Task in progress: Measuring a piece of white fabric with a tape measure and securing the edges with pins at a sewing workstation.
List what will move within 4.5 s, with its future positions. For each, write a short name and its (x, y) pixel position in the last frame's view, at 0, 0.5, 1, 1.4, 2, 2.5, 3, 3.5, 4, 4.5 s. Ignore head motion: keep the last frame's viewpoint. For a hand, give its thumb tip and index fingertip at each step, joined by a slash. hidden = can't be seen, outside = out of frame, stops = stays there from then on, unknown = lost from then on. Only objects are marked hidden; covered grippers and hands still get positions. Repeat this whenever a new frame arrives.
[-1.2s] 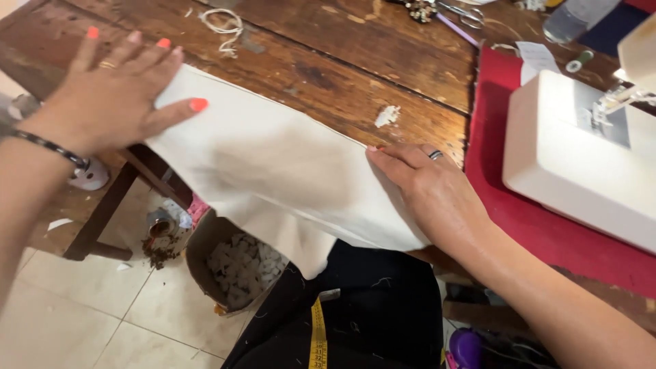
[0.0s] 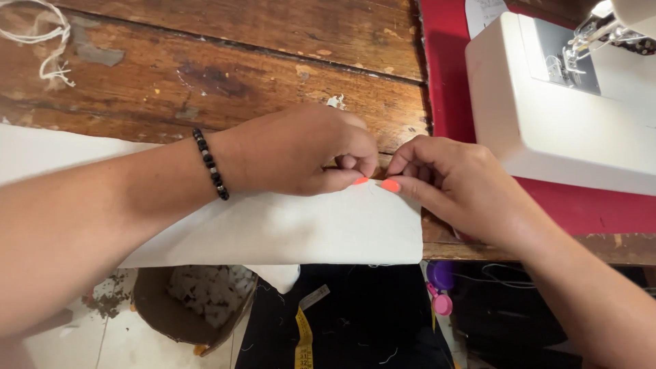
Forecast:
white fabric piece: (220, 220) (223, 225) (217, 232) (222, 241) (224, 248) (210, 253) (185, 244) (160, 185) (201, 277) (225, 263)
left hand: (353, 170)/(346, 184) (355, 173)/(333, 187) (344, 187)/(324, 195) (349, 192)/(319, 193) (332, 183)/(307, 202) (359, 196)/(333, 200) (314, 171)/(309, 192) (323, 194)/(310, 199) (294, 195)/(312, 198) (338, 188)/(311, 188)
right hand: (389, 185)/(390, 179) (397, 192)/(401, 192) (421, 196)/(398, 189) (416, 197)/(385, 189) (439, 212)/(418, 194) (381, 171)/(377, 153) (369, 192)/(365, 180) (389, 203)/(362, 188) (409, 222)/(414, 200) (396, 202)/(398, 190)

